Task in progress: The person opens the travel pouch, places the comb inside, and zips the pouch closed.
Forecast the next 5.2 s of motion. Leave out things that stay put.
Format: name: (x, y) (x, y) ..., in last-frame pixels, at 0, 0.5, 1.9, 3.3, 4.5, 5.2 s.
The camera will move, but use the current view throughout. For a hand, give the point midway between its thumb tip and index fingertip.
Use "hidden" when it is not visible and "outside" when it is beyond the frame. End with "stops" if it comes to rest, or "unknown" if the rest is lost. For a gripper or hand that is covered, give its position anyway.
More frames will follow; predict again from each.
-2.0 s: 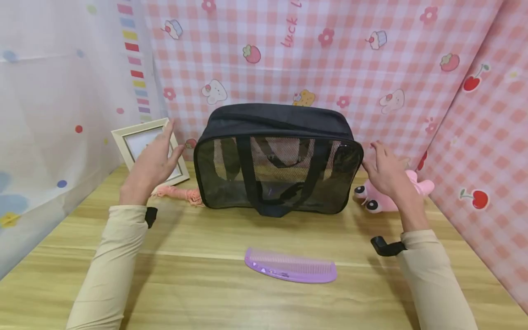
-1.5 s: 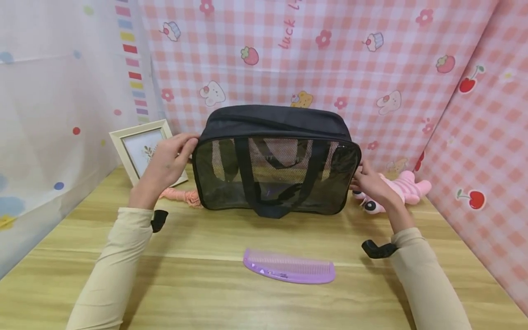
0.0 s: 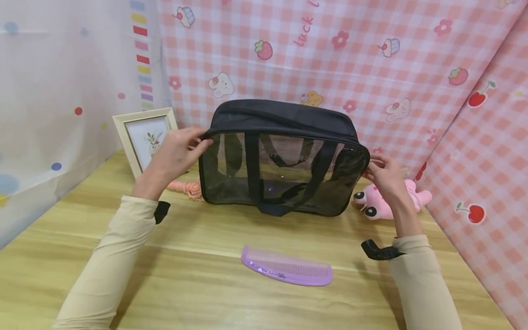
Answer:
right hand: (357, 158) (360, 159) (361, 140) (357, 135) (352, 127) (344, 125)

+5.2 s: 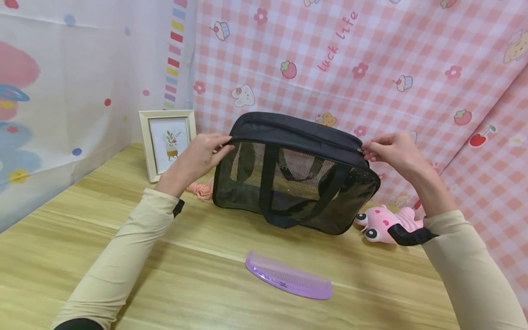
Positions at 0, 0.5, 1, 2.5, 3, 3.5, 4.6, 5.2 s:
right hand: (359, 146) (357, 144) (353, 142) (345, 136) (343, 136) (339, 134) (328, 131) (325, 129)

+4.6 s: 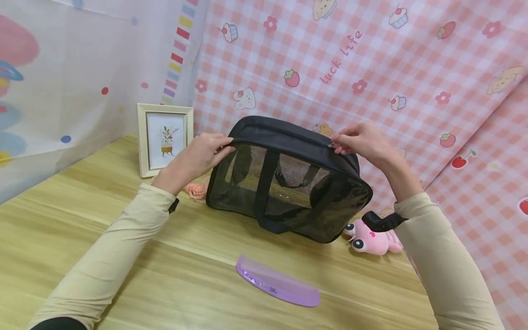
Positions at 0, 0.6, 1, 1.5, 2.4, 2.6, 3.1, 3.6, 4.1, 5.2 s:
right hand: (328, 141) (326, 139) (325, 138) (325, 137) (316, 133) (311, 132) (299, 128) (293, 127) (287, 126) (277, 125)

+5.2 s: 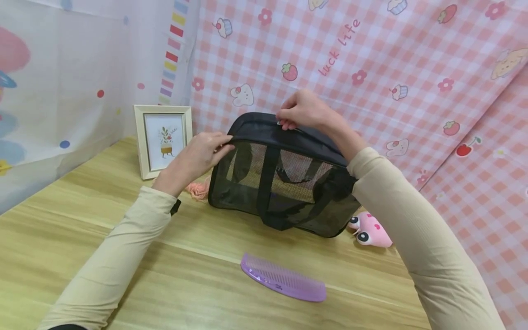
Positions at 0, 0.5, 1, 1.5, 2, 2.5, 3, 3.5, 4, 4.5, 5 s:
right hand: (276, 120) (270, 119) (264, 116) (256, 117) (263, 122) (283, 145) (298, 209) (306, 246) (310, 278) (313, 285) (322, 277)

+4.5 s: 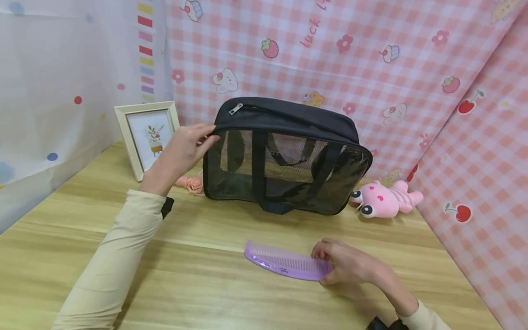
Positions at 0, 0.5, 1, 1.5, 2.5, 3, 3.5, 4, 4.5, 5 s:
purple plastic comb: (289, 263) (293, 258) (295, 252) (302, 238) (313, 181) (319, 151) (341, 126) (359, 110) (372, 108) (374, 104)
right hand: (313, 265) (322, 258) (320, 247) (323, 234) (342, 186) (353, 155) (380, 132) (393, 110) (398, 99) (393, 87)

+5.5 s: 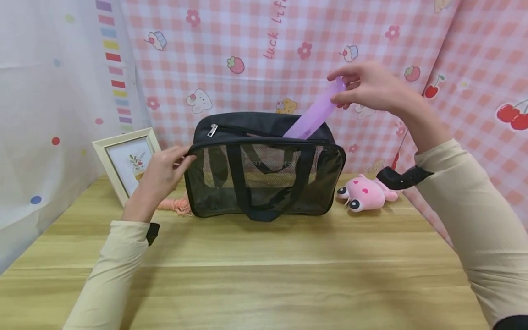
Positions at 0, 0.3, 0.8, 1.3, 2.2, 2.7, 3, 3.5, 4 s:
purple plastic comb: (314, 115) (304, 123) (292, 135) (271, 198) stops
right hand: (323, 93) (309, 99) (298, 109) (296, 111) (251, 109) (215, 120) (209, 126) (209, 132) (214, 125)

